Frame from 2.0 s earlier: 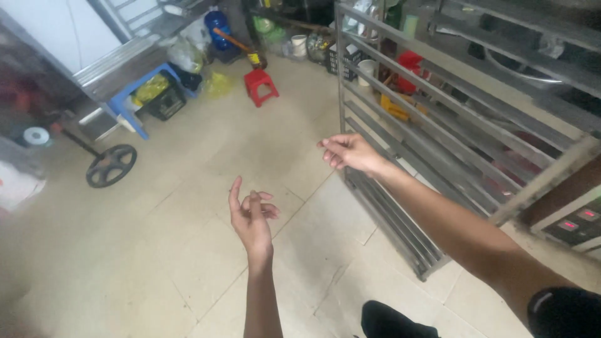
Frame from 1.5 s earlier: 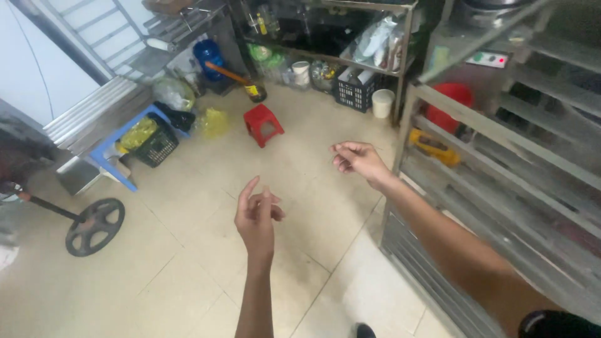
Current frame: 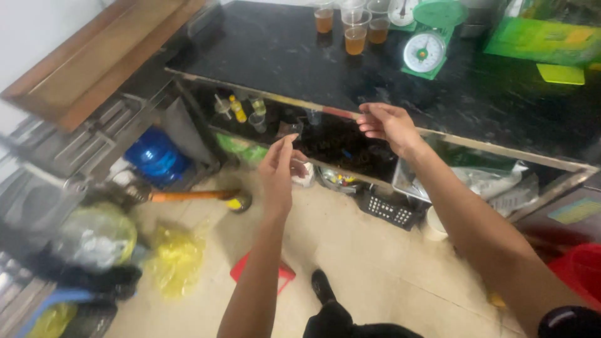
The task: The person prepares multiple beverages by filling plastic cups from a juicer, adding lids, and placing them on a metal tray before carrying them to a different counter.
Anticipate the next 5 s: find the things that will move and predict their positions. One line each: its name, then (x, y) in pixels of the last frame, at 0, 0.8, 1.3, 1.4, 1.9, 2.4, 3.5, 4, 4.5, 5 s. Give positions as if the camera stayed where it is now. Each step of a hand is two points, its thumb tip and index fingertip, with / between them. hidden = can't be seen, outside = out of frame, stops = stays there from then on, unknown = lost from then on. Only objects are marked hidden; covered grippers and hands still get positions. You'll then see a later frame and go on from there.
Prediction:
clear plastic cup of amber drink: (355, 34) (355, 34) (357, 65) (357, 66) (357, 65) (461, 158) outside hidden hidden hidden
clear plastic cup of amber drink: (378, 23) (378, 23) (381, 43) (380, 46) (393, 67) (525, 196) hidden hidden hidden hidden
left hand: (288, 144)/(296, 137) (341, 50)/(333, 49) (350, 64)/(348, 56) (348, 65)/(348, 58) (347, 66)/(355, 61) (444, 150)/(463, 148) outside unknown
right hand: (373, 106)/(363, 110) (384, 44)/(383, 45) (392, 51)/(396, 52) (391, 57)/(397, 56) (412, 81)/(420, 78) (533, 231)/(556, 233) unknown

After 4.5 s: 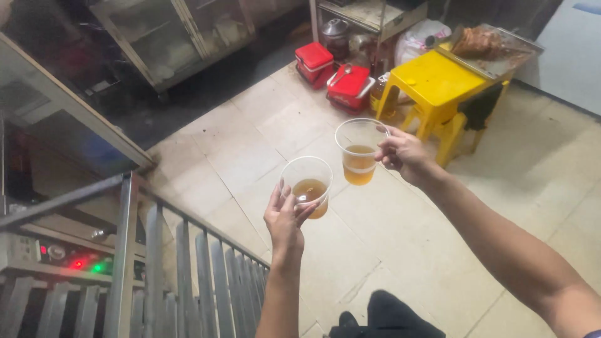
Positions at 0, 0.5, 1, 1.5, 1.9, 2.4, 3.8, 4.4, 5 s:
clear plastic cup of amber drink: (307, 187) (275, 61) outside outside outside outside outside outside outside
clear plastic cup of amber drink: (361, 151) (315, 51) outside outside outside outside outside outside outside
left hand: (293, 195)/(282, 180) (267, 92)/(257, 87) (228, 8)/(223, 8) outside outside outside outside outside outside
right hand: (384, 143)/(378, 128) (331, 50)/(324, 44) outside outside outside outside outside outside outside

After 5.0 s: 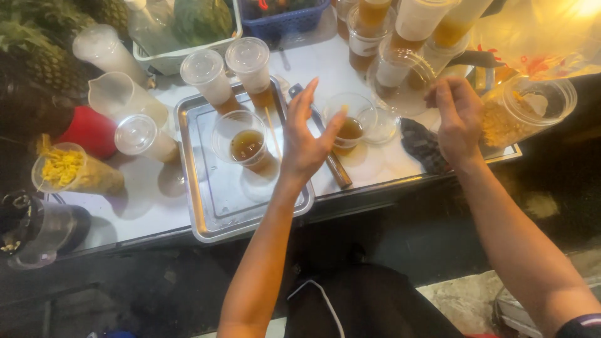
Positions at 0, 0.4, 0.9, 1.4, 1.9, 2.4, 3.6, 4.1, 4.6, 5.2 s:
clear plastic cup of amber drink: (349, 123) (347, 125) (350, 114) (354, 114) (370, 119) (369, 34) (323, 10) stops
clear plastic lid: (402, 81) (364, 108) (349, 101) (353, 102) (368, 110) (370, 22) outside stops
clear plastic lids, nested: (380, 126) (380, 126) (380, 126) (380, 126) (380, 126) (380, 126) (380, 126) (381, 103) (345, 98) (259, 120)
left hand: (339, 114)/(313, 80) (354, 110)/(352, 103) (336, 133)/(330, 111) (340, 138)/(335, 113) (301, 126)/(291, 102) (275, 143)/(264, 123) (250, 143)/(249, 133) (272, 138)/(272, 128) (330, 104)/(335, 88) (223, 130)/(230, 115)
right hand: (435, 87)/(427, 90) (363, 134)/(371, 73) (338, 128)/(334, 84) (348, 115)/(342, 83) (359, 145)/(379, 104) (351, 61)/(371, 39) (344, 44)/(344, 31) (369, 121)/(374, 116) (347, 123)/(344, 122) (369, 51)/(365, 56)

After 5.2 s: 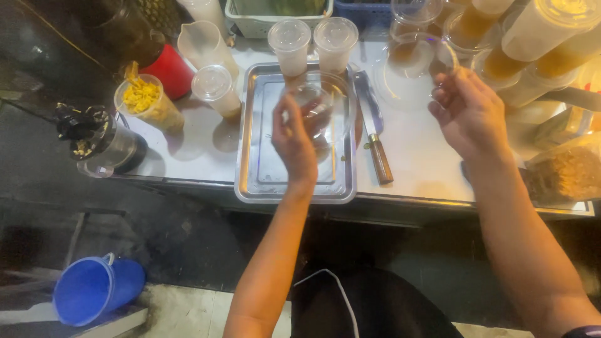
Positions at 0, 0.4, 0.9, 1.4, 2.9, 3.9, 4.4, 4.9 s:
clear plastic cup of amber drink: (310, 117) (310, 117) (310, 117) (310, 117) (319, 108) outside outside outside
clear plastic lid: (416, 68) (290, 97) (198, 81) (201, 87) (309, 77) outside outside outside
clear plastic lids, nested: (319, 106) (273, 104) (279, 97) (280, 99) (282, 109) (300, 104) (302, 113) (312, 111)
left hand: (289, 103)/(297, 91) (254, 118)/(268, 123) (261, 114)/(271, 120) (262, 114)/(272, 120) (263, 121)/(273, 127) (281, 104)/(293, 112) (287, 114)/(300, 116) (305, 92)/(311, 86)
right hand: (456, 75)/(450, 78) (354, 90)/(350, 93) (310, 82)/(311, 62) (316, 109)/(306, 81) (335, 137)/(342, 93) (387, 44)/(422, 10) (362, 12)/outside (371, 35)/(400, 13)

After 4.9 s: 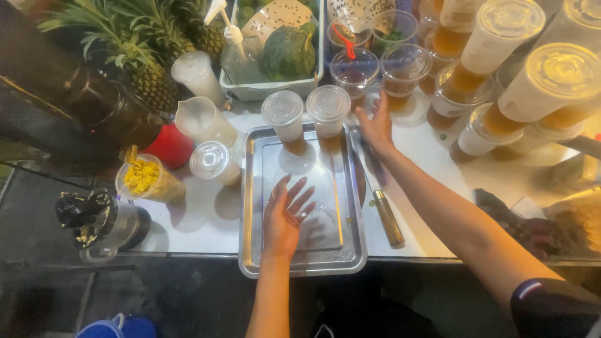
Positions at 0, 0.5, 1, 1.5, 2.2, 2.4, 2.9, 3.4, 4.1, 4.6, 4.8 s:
rectangular metal tray: (301, 199) (301, 199) (301, 199) (301, 199) (301, 199) (301, 199) (301, 199) (301, 199) (288, 155) (291, 165) (294, 167)
lidded drink cup with white label: (329, 115) (329, 115) (329, 115) (329, 115) (329, 115) (329, 115) (329, 115) (329, 115) (316, 77) (354, 58) (391, 54)
clear plastic lids, nested: (295, 192) (349, 150) (371, 149) (382, 144) (366, 157) (353, 157) (364, 165) (434, 155) stops
clear plastic lid: hidden hidden hidden hidden (398, 152) (414, 148) (390, 162) (386, 136) hidden hidden hidden
left hand: (281, 188)/(289, 176) (330, 156)/(340, 144) (347, 153)/(372, 151) (358, 148)/(376, 144) (351, 154)/(353, 147) (327, 154)/(333, 152) (347, 154)/(345, 157) (325, 169)/(327, 172) (289, 208)/(287, 207) (288, 225)/(285, 223) (288, 228)/(283, 223)
right hand: (356, 109)/(385, 86) (360, 163)/(358, 152) (361, 173)/(357, 168) (372, 165)/(367, 165) (410, 152)/(410, 154) (432, 152)/(437, 152) (389, 157)/(390, 152) (398, 130)/(402, 130) (316, 95)/(337, 62) (340, 75)/(352, 45) (372, 69)/(395, 41)

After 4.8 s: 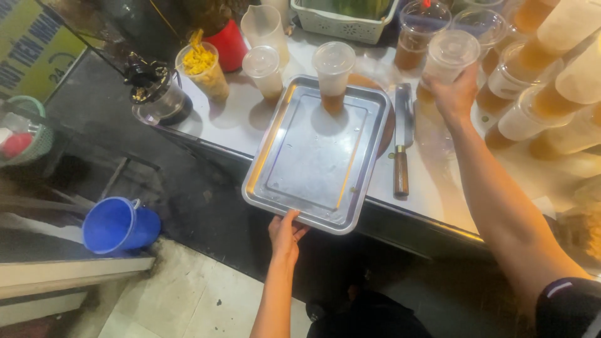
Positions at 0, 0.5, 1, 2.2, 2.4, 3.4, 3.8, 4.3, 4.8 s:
rectangular metal tray: (317, 154) (319, 155) (289, 208) (68, 91) (53, 18) outside outside hidden hidden
lidded drink cup with white label: (446, 64) (446, 86) (446, 86) hidden hidden hidden hidden hidden hidden
lidded drink cup with white label: (333, 73) (333, 73) (331, 93) (380, 98) (380, 98) hidden hidden hidden hidden
left hand: (295, 210)/(293, 205) (300, 207)/(295, 197) (271, 254)/(269, 241) (123, 158)/(130, 146) (83, 132)/(110, 112) (48, 286)/(80, 257) outside/(21, 330) outside unknown
right hand: (423, 76)/(456, 51) (378, 105)/(409, 79) (320, 103)/(337, 69) (202, 127)/(198, 120) (186, 54)/(180, 47) outside outside outside outside

